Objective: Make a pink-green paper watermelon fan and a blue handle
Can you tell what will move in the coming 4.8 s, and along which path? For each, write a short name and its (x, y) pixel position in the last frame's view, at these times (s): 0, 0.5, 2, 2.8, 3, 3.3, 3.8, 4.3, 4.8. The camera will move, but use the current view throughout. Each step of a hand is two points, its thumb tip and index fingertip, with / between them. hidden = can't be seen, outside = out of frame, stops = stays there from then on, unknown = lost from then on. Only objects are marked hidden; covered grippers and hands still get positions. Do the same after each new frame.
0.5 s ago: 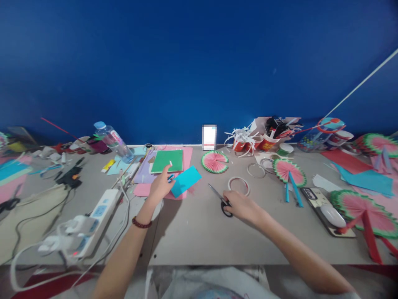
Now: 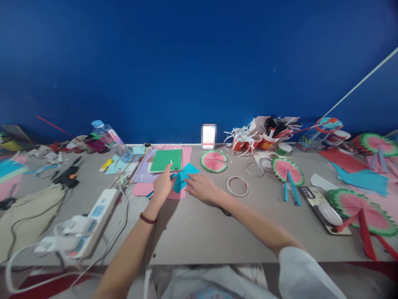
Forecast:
blue paper sheet: (185, 177) (180, 172) stops
black-handled scissors: (225, 210) (225, 210) hidden (222, 200) (222, 200) (223, 200) (213, 202) (213, 206) (214, 206)
rolled blue paper stick: (162, 185) (165, 179) (194, 194) (187, 189) (185, 195) (186, 197) stops
small pale pink paper piece: hidden hidden (205, 186) (201, 182) (199, 180) (198, 179) (199, 179) (200, 181) (201, 181)
left hand: (175, 176)/(171, 165) (172, 173)/(172, 169) (204, 187)/(205, 188) (201, 184)/(199, 185) (200, 183)/(196, 185) (199, 182)/(196, 182) (198, 180)/(197, 185) (200, 183)/(198, 188) (201, 182)/(198, 188)
right hand: (186, 189)/(184, 182) (183, 184)/(178, 177) (211, 186)/(209, 188) (225, 195)/(224, 195) (226, 203)/(227, 202) (230, 208)/(232, 208) (216, 207)/(216, 208) (212, 210)/(214, 209) (212, 210)/(214, 208)

